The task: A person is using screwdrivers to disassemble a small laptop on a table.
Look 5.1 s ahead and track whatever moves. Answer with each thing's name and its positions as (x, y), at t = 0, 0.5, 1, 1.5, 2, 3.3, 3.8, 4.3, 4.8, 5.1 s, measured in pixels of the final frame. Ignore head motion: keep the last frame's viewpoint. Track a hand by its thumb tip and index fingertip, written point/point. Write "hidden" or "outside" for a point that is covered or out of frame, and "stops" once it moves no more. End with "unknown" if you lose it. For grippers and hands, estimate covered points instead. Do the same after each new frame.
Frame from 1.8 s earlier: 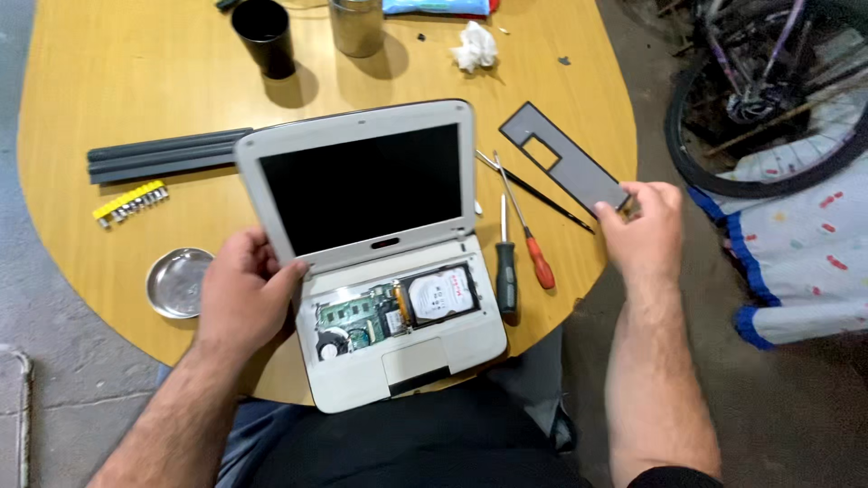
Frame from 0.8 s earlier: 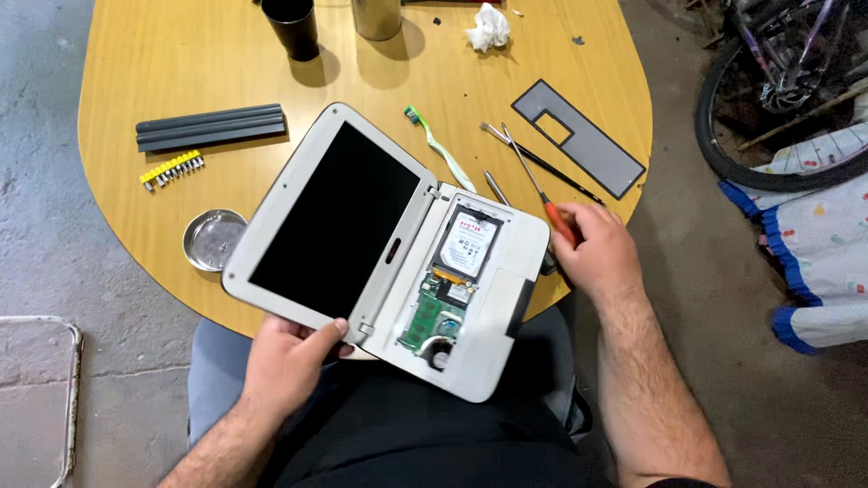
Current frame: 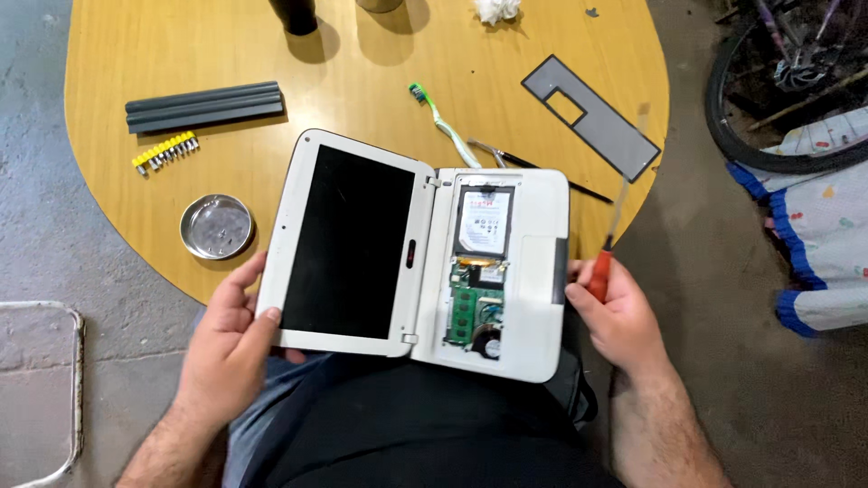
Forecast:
small white laptop: (418, 258) (427, 254) (424, 250) (420, 249) (410, 253) (403, 252) (382, 258) (386, 255) (386, 259) (380, 261)
red-handled screwdriver: (606, 249) (624, 237) (667, 256) (664, 280) (512, 352) (384, 341) (371, 338) (351, 347) (345, 353) (365, 348)
left hand: (277, 311)/(268, 255) (304, 347)/(283, 301) (303, 312)/(293, 275) (315, 316)/(306, 272) (334, 330)/(328, 289) (349, 345)/(332, 301) (425, 336)/(449, 326) (443, 330)/(442, 334) (446, 341)/(432, 336) (424, 326)/(436, 331)
right hand: (571, 288)/(582, 289) (566, 291)/(596, 275) (578, 309)/(619, 278) (671, 314)/(673, 298) (574, 407)/(619, 373) (446, 384)/(471, 345) (448, 325)/(435, 330) (398, 379)/(403, 337) (393, 381)/(406, 372) (433, 338)/(411, 328)

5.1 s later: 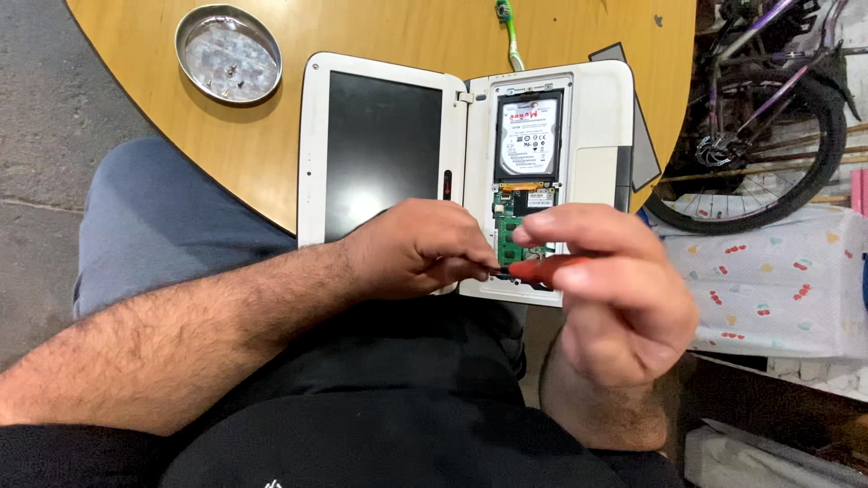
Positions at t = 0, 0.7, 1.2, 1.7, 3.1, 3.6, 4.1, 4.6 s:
red-handled screwdriver: (518, 270) (516, 271) (519, 272) (540, 286) (532, 279) (501, 285) (491, 276) (496, 266)
left hand: (485, 263)/(500, 271) (489, 290)/(479, 273) (472, 294)/(473, 261) (443, 260)/(425, 269) (433, 255)/(452, 262) (470, 275)/(477, 276) (470, 270)/(475, 272) (463, 266)/(471, 268)
right hand: (597, 280)/(577, 262) (524, 293)/(573, 287) (502, 282)/(544, 213) (536, 296)/(569, 232) (540, 288)/(590, 216) (529, 301)/(592, 268) (490, 309)/(541, 206) (470, 311)/(514, 212)

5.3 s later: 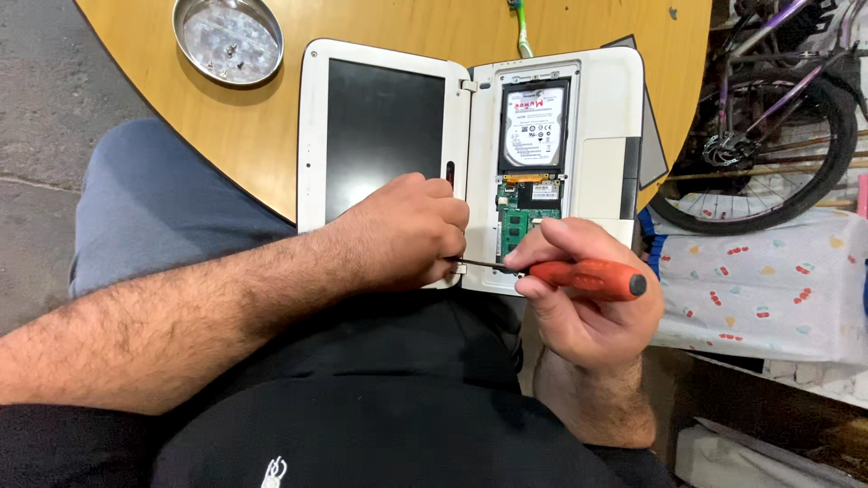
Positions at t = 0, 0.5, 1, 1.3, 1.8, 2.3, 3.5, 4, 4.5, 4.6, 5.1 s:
small white laptop: (467, 168) (466, 183) (488, 182) (494, 180) (513, 177) (507, 170) (476, 185) stops
red-handled screwdriver: (537, 271) (768, 324) (659, 237) (652, 239) (646, 240) (625, 230) (549, 338) (552, 347) (551, 349) (549, 350) (514, 341)
left hand: (450, 262)/(434, 259) (442, 232)/(432, 232) (464, 171)/(453, 169) outside outside (417, 160)/(436, 67) (358, 320)/(359, 261) (360, 319)/(366, 258) (361, 321)/(367, 261) (360, 322)/(367, 261) (355, 316)/(361, 260)
right hand: (521, 280)/(549, 225) (739, 363)/(786, 339) (644, 273)/(661, 253) (617, 269)/(649, 253) (621, 270)/(642, 251) (603, 247)/(619, 231) (560, 379)/(562, 323) (584, 391)/(616, 329) (569, 399)/(562, 336) (574, 402)/(673, 352) (680, 370)/(625, 330)

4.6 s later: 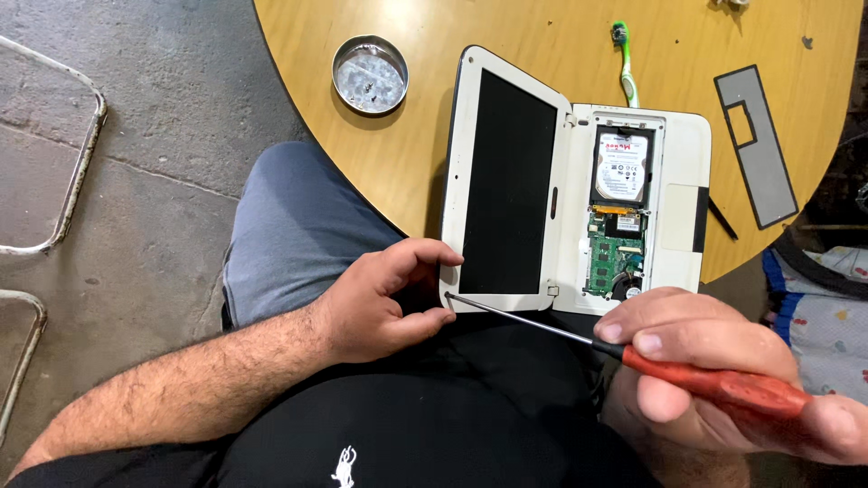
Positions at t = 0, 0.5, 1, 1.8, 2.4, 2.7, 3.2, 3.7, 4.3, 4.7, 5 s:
small white laptop: (567, 203) (555, 203) (542, 202) (537, 200) (545, 200) (554, 194) (594, 202) (682, 189) (658, 182) (662, 176) (644, 181)
red-handled screwdriver: (627, 354) (591, 342) (549, 335) (468, 304) (428, 261) (535, 293) (762, 357) (760, 320) (734, 333) (767, 327) (727, 333)
left hand: (446, 317)/(458, 263) (442, 312)/(453, 263) (438, 309)/(450, 257) (415, 300)/(421, 256) (410, 285)/(420, 246) (411, 270)/(411, 244) (411, 281)/(429, 245) (477, 284)/(484, 249) (491, 280)/(492, 247) (507, 283)/(506, 252) (497, 251)/(495, 222)
right hand: (650, 410)/(760, 365) (769, 386)/(711, 345) (657, 412)/(684, 452) (510, 397)/(540, 352) (459, 295)/(434, 279) (610, 388)/(645, 401) (731, 358)/(781, 290) (714, 292)/(765, 241) (686, 310)/(714, 293) (719, 299)/(747, 282) (683, 308)/(706, 311)

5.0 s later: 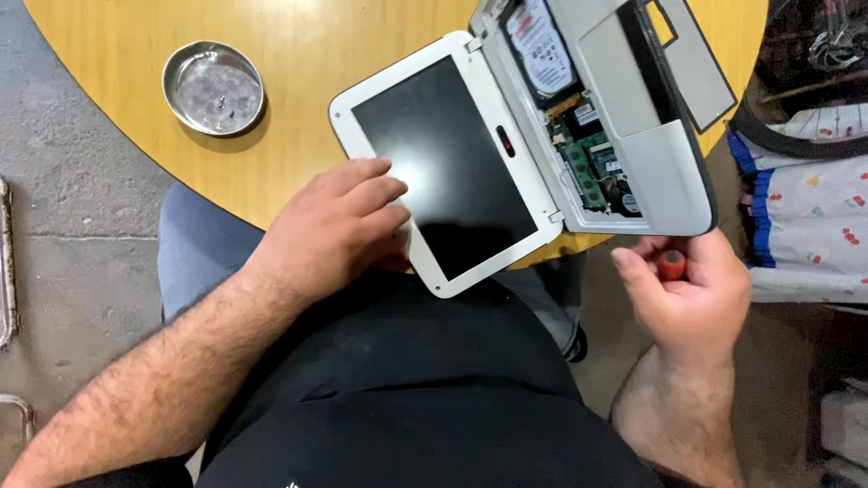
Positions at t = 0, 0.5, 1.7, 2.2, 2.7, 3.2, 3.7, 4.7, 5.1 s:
small white laptop: (518, 138) (528, 120) (528, 109) stops
red-handled screwdriver: (670, 264) (572, 375) (379, 248) (374, 256) (390, 242) (427, 265) (412, 232) (445, 248) (494, 273)
left hand: (411, 244)/(397, 214) (373, 178)/(379, 153) (419, 255)/(439, 240) (412, 243)/(433, 233) (420, 234)/(410, 244) (428, 240)/(418, 239) (402, 235)/(413, 234) (403, 234)/(391, 236) (366, 73)/(354, 82)
right hand: (621, 250)/(646, 245) (654, 459)/(709, 453) (436, 254)/(400, 227) (396, 280)/(376, 202) (391, 260)/(367, 199) (402, 272)/(386, 220) (415, 239)/(407, 171) (423, 256)/(431, 216) (479, 295)/(495, 280)

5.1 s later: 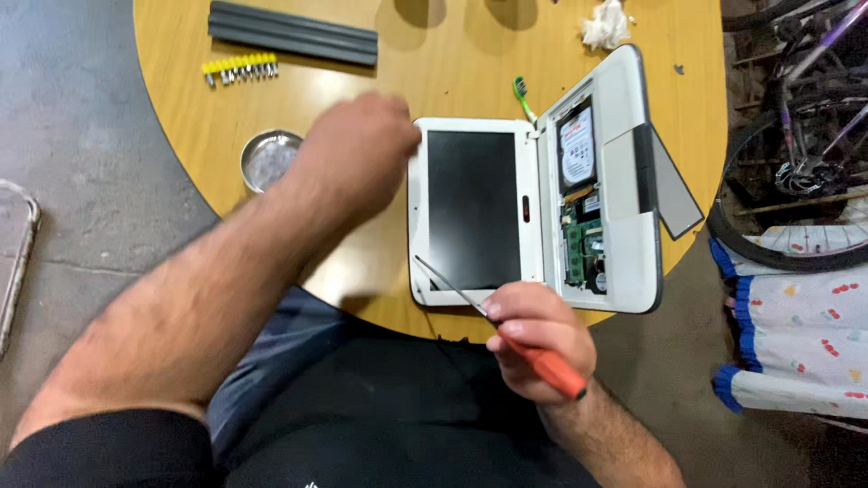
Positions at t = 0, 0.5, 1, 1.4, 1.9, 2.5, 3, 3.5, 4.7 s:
small white laptop: (538, 207) (538, 207) (546, 204) (544, 207) (531, 197) (513, 188) stops
red-handled screwdriver: (505, 329) (557, 356) (579, 345) (534, 268) (543, 139) (519, 123) (498, 109) (493, 100) (492, 102)
left hand: (409, 159)/(399, 165) (429, 87)/(414, 96) (422, 178)/(413, 164) (410, 243)/(401, 210) (471, 131)/(493, 133) (490, 152)/(504, 149) (499, 150)/(524, 150) (513, 155)/(523, 146) (513, 154)/(524, 137)
right hand: (491, 347)/(505, 336) (541, 372)/(557, 367) (583, 368)/(580, 342) (520, 275)/(532, 259) (556, 148)/(616, 135) (542, 126)/(594, 101) (548, 100)/(543, 94) (536, 92)/(527, 73) (510, 103)/(513, 74)

